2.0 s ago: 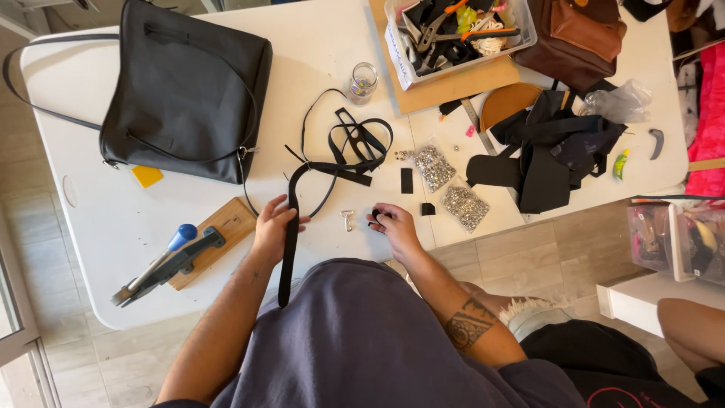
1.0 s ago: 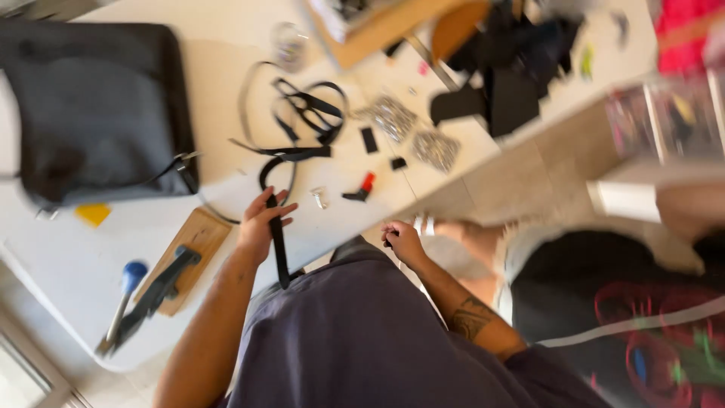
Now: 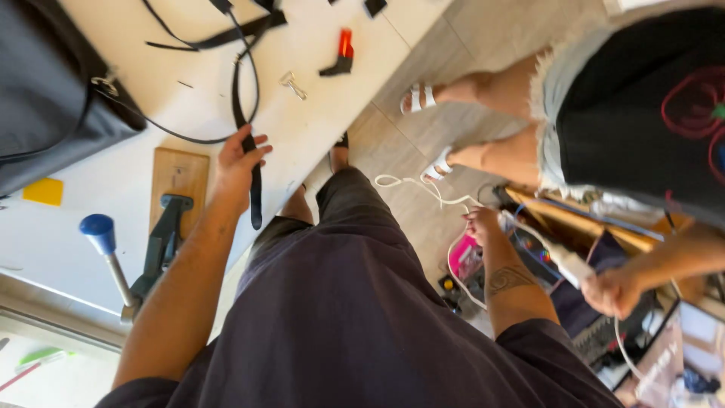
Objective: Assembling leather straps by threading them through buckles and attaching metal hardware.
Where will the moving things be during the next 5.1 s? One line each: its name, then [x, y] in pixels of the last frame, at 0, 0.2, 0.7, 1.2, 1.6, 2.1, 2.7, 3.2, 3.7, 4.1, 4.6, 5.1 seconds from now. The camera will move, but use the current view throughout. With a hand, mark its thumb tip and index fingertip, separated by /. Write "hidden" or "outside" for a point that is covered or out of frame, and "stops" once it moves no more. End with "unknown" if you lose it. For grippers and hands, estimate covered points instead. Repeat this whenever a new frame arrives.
wooden chair with purple seat: hidden hidden [318, 395] [318, 395] [314, 395] [291, 401] [332, 280] [362, 237] [306, 234] [298, 123] stops
left hand: [262, 151]/[249, 127] [265, 160]/[246, 136] [301, 299]/[283, 295] [305, 406]/outside outside [297, 395]/[347, 395] [432, 304]/[415, 281] [472, 266]/[458, 255] [363, 229]/[355, 217] [310, 197]/[308, 187] [265, 216]/[262, 208] [289, 243]/[293, 242]
right hand: [470, 209]/[467, 211] [417, 177]/[422, 163] [369, 132]/[368, 136] [318, 180]/[320, 177] [343, 202]/[345, 200] [368, 144]/[369, 144] [367, 57]/[366, 58] [375, 83]/[373, 85] [328, 144]/[330, 136] [299, 126]/[298, 119] [320, 124]/[333, 119] [317, 136]/[313, 131]

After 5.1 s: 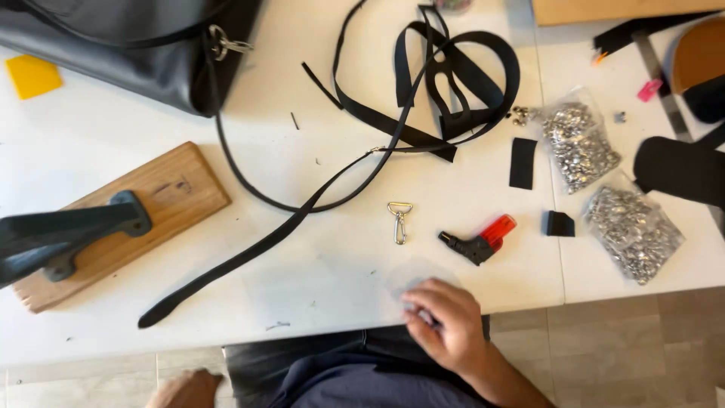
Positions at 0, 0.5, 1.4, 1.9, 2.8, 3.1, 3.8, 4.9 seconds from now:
long black leather strap with slider buckle: [376, 152] [376, 152] [363, 140] [371, 146] [375, 182] [341, 166] [372, 190] [358, 166]
small black leather piece: [428, 317] [469, 217] hidden hidden [405, 226] [437, 187] hidden [423, 204]
left hand: [213, 387]/[219, 389] [292, 234]/[294, 241] [351, 142]/[349, 117] [362, 153]/[381, 133] [404, 198]/[399, 195] [359, 180]/[351, 180] [376, 199]/[377, 198] [398, 220]/[392, 200]
right hand: [403, 312]/[402, 300] [431, 211]/[431, 194] [409, 197]/[410, 205] [405, 208]/[407, 212] [368, 251]/[382, 237] [445, 168]/[418, 162] [397, 199]/[390, 161] [394, 212]/[399, 195]

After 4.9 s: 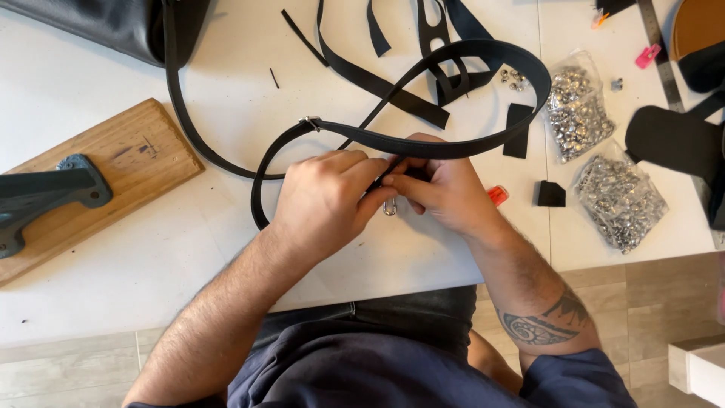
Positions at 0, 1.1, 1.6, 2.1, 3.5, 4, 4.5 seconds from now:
long black leather strap with slider buckle: [346, 131] [317, 118] [312, 121] [321, 118] [326, 137] stops
small black leather piece: [415, 173] [411, 169] [410, 170] [412, 169] [421, 159] [407, 163] [400, 173]
left hand: [389, 189]/[384, 168] [355, 160]/[359, 147] [359, 163]/[362, 146] [358, 159]/[362, 149] [374, 172]/[382, 161] [377, 173]/[384, 163] [384, 181]/[380, 175]
right hand: [385, 181]/[390, 164] [415, 181]/[397, 141] [413, 180]/[398, 140] [414, 180]/[400, 141] [427, 167]/[431, 145] [406, 174]/[415, 150] [388, 183]/[398, 163]

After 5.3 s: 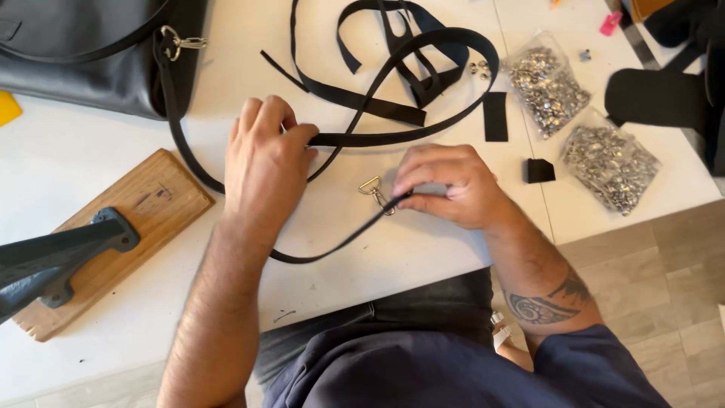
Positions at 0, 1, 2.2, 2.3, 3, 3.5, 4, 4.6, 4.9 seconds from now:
long black leather strap with slider buckle: [323, 139] [320, 134] [359, 198] [372, 223] [360, 219] [348, 216] [336, 182] [314, 175] [319, 178]
small black leather piece: [406, 195] [409, 177] [401, 240] [405, 227] hidden hidden hidden hidden hidden
left hand: [310, 153]/[310, 133] [296, 142]/[296, 136] [327, 211]/[368, 185] [355, 238]/[388, 201] [369, 229]/[338, 241] [357, 218]/[320, 231] [345, 192]/[319, 206] [324, 180]/[312, 190] [334, 182]/[316, 189]
right hand: [392, 205]/[393, 199] [394, 182]/[393, 176] [406, 242]/[409, 235] [408, 228]/[411, 224] [437, 303]/[441, 289] unknown

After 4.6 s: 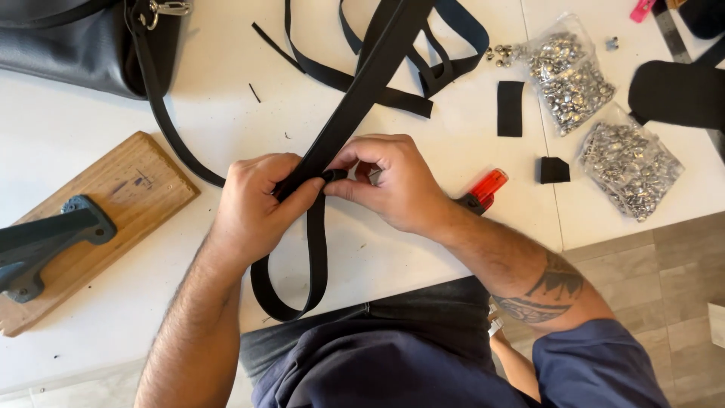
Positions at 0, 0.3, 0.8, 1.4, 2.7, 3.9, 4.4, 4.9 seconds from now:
long black leather strap with slider buckle: [304, 172] [310, 175] [314, 173] [251, 128] [277, 112] [232, 109] [201, 58] [140, 67]
black leather scrap with cut-out slots: [433, 57] [433, 57] [433, 57] [433, 57] [433, 57] [430, 28] outside outside
tapered black leather offcut strip: [328, 76] [328, 76] [328, 76] [328, 76] [328, 76] [328, 76] [328, 76] [317, 65]
left hand: [316, 177]/[302, 188] [327, 180]/[306, 187] [325, 181]/[306, 192] [249, 141]/[251, 120] [345, 148]/[337, 146] [299, 124]/[293, 122] [199, 90]/[200, 100] [146, 88]/[157, 104]
right hand: [321, 192]/[329, 170] [333, 175]/[342, 163] [335, 179]/[342, 166] [368, 153]/[372, 140] [346, 144]/[353, 136] [462, 62]/[453, 8] [456, 22]/outside [368, 69]/[359, 60]

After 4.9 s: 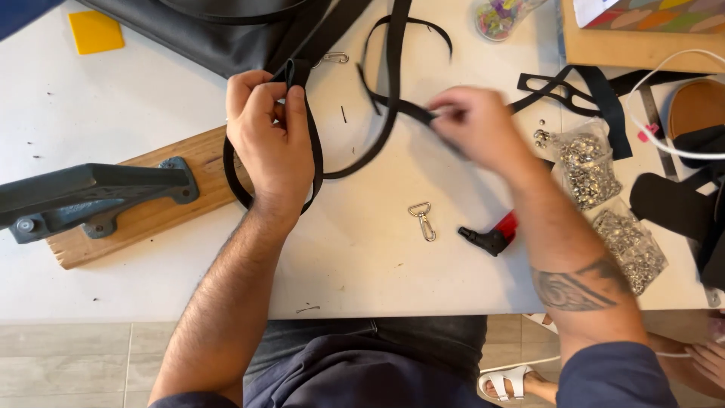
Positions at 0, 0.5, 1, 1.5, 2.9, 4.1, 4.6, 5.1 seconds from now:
long black leather strap with slider buckle: [294, 74] [284, 64] [319, 79] [336, 101] [298, 99] [323, 237] [300, 205] [249, 183]
tapered black leather offcut strip: [406, 108] [498, 80] stops
left hand: [292, 89]/[293, 103] [278, 80]/[279, 89] [324, 98]/[321, 96] [353, 122]/[344, 128] [355, 186]/[379, 184] [325, 53]/[339, 54] [200, 46]/[227, 51] [444, 179]/[430, 149]
right hand: [439, 121]/[432, 113] [460, 145]/[456, 99] [377, 85]/[389, 82] [459, 160]/[456, 146] [416, 191]/[416, 188] [464, 152]/[469, 147] [474, 148]/[474, 140] [461, 156]/[462, 153]

